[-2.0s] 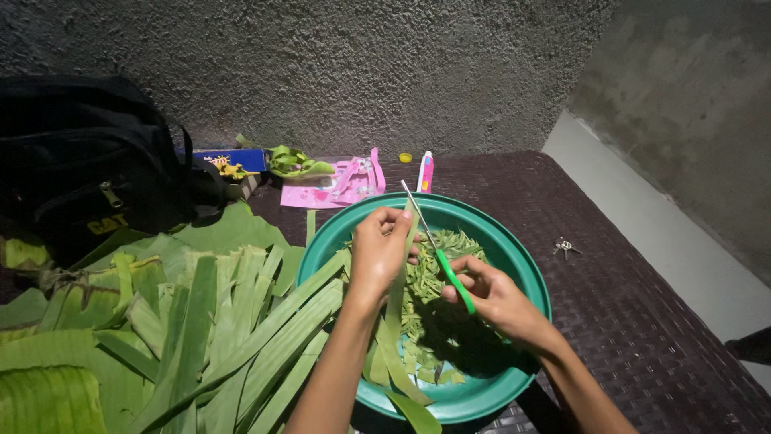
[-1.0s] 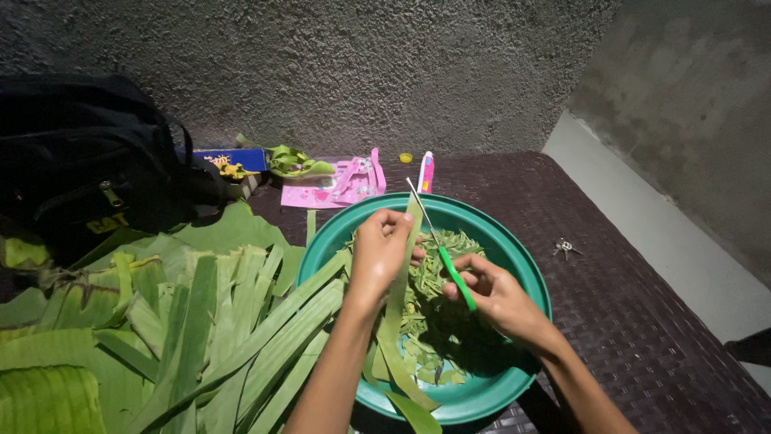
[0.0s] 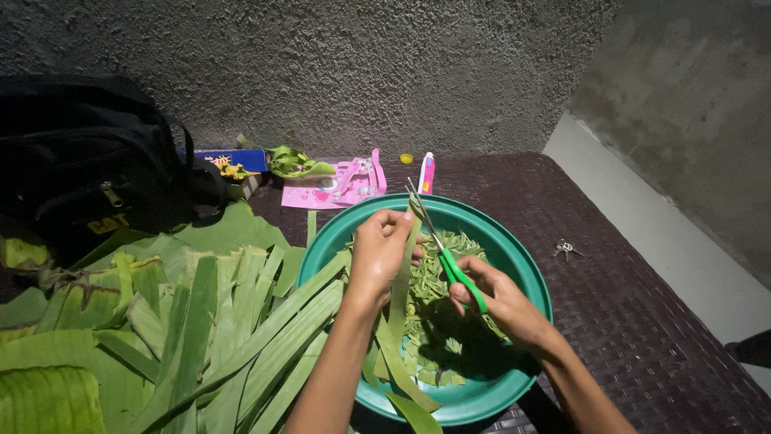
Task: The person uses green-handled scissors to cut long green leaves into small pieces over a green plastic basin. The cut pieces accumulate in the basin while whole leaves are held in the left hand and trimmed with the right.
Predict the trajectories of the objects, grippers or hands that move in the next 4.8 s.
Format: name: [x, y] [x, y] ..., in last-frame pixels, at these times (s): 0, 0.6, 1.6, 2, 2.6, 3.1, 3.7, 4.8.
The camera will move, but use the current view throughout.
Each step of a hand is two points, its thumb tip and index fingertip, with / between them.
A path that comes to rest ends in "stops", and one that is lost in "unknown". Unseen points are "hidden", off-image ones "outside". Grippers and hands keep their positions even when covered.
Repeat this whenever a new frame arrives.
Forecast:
long green leaf strip: [398, 301] [397, 303] [396, 304] [397, 306] [397, 308] [397, 306] [397, 288] [398, 279]

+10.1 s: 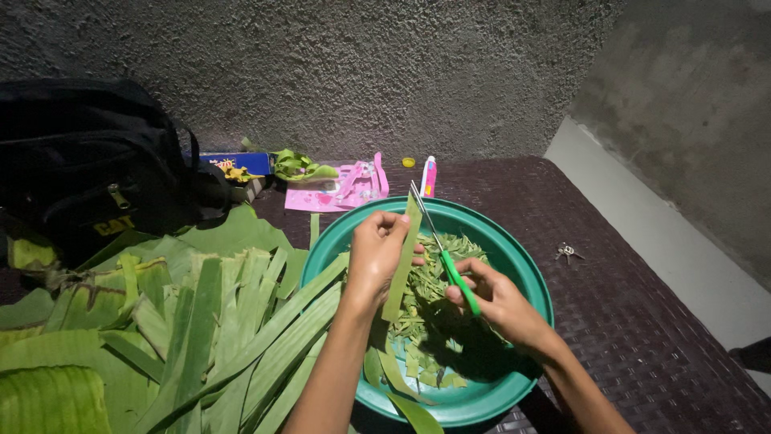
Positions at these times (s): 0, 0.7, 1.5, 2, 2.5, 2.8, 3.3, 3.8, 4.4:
long green leaf strip: [405, 259] [403, 263] [400, 262] [399, 266] [411, 244] stops

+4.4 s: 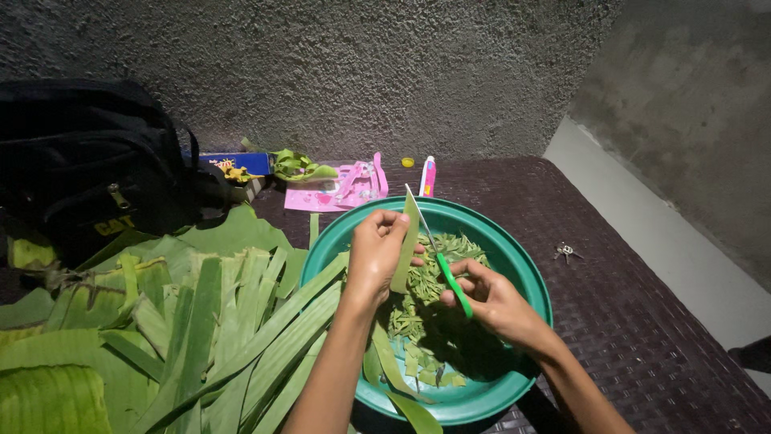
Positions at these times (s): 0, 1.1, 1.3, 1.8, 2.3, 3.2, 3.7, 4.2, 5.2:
long green leaf strip: [407, 246] [403, 248] [403, 247] [412, 239] [411, 236] [406, 238] [406, 239] [404, 241] [412, 225]

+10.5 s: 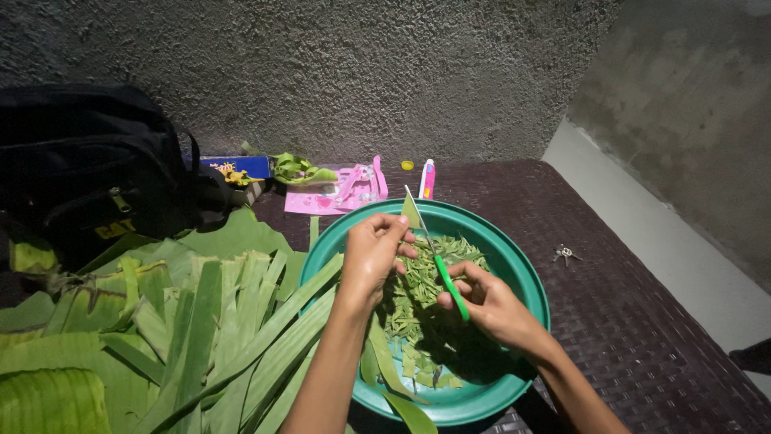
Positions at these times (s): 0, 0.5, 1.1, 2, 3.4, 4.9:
long green leaf strip: [384, 362] [384, 362] [384, 362] [384, 362] [384, 362] [377, 303]
left hand: [403, 219]/[408, 226] [401, 218]/[406, 225] [400, 216]/[404, 225] [398, 214]/[400, 223] [400, 216]/[403, 221] [391, 234]/[385, 222]

